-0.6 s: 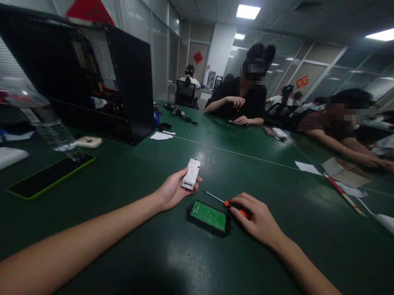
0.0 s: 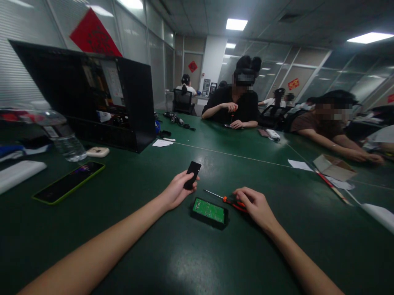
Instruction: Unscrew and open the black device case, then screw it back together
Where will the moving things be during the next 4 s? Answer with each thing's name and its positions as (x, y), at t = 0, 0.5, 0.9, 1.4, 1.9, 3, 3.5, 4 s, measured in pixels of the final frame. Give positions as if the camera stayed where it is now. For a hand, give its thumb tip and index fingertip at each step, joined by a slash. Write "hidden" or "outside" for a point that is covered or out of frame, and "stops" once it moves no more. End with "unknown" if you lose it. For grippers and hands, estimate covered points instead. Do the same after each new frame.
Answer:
black case lid: (192, 175) (191, 177) (194, 176) (192, 174) (193, 169) (212, 194) stops
black case body with green circuit board: (209, 212) (209, 212) (209, 212) (209, 212) (211, 212) (241, 205) (235, 196) (229, 197)
left hand: (195, 174)/(196, 174) (191, 169)/(198, 173) (191, 170)/(198, 171) (189, 169)/(195, 168) (191, 170)/(198, 169) (209, 190)/(221, 191) (210, 191)/(218, 190) (214, 195)/(219, 190)
right hand: (237, 191)/(233, 197) (235, 193)/(231, 199) (235, 194)/(231, 196) (240, 200)/(234, 194) (211, 228)/(214, 199) (246, 187)/(229, 195) (240, 193)/(233, 182) (231, 202)/(236, 178)

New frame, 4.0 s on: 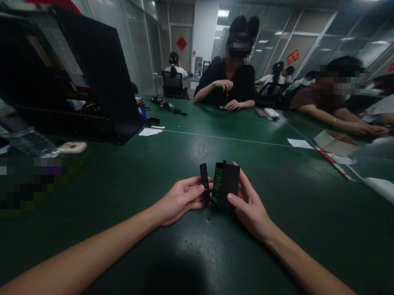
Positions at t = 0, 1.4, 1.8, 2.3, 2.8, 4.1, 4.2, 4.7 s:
black case lid: (205, 184) (206, 203) (211, 213) (210, 215) (227, 201) (197, 194) (193, 187) (192, 183)
black case body with green circuit board: (225, 186) (216, 203) (212, 217) (210, 219) (224, 204) (196, 199) (192, 192) (193, 189)
orange and black screwdriver: (226, 191) (226, 191) (226, 191) (226, 191) (226, 191) (226, 191) (224, 187) (233, 179)
left hand: (207, 186)/(213, 180) (221, 220)/(219, 181) (219, 211)/(222, 192) (216, 200)/(221, 194) (217, 230)/(222, 182) (208, 191)/(206, 185) (203, 181)/(200, 181) (202, 175)/(197, 174)
right hand: (227, 193)/(232, 164) (214, 214)/(209, 186) (214, 205)/(208, 196) (213, 202)/(208, 200) (233, 188)/(223, 189) (227, 200)/(227, 188) (231, 194)/(231, 189) (243, 171)/(248, 166)

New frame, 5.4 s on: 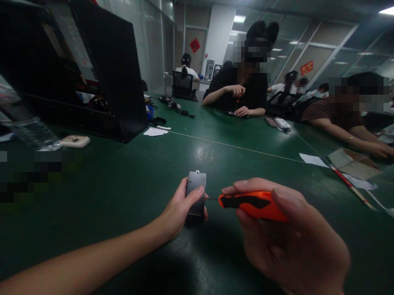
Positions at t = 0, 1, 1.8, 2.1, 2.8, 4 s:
black case lid: (196, 193) (196, 194) (196, 197) (197, 204) (195, 209) (198, 216)
black case body with green circuit board: (196, 198) (196, 200) (195, 202) (196, 209) (194, 213) (196, 220)
left hand: (204, 186)/(202, 181) (204, 187)/(201, 183) (204, 189)/(200, 183) (206, 197)/(201, 189) (202, 197)/(198, 196) (205, 205)/(200, 186)
right hand: (235, 213)/(247, 184) (234, 215)/(226, 201) (251, 227)/(228, 216) (253, 239)/(229, 227) unknown

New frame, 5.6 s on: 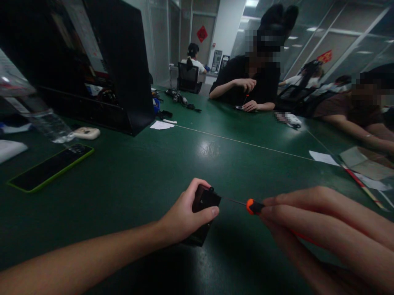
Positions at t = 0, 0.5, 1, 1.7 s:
black case body with green circuit board: (201, 218) (203, 224) (198, 219) (200, 226)
orange and black screwdriver: hidden (265, 190) (243, 225) (247, 189)
left hand: (219, 209)/(210, 191) (219, 247)/(221, 209) (219, 224)/(214, 192) (220, 240)/(220, 200)

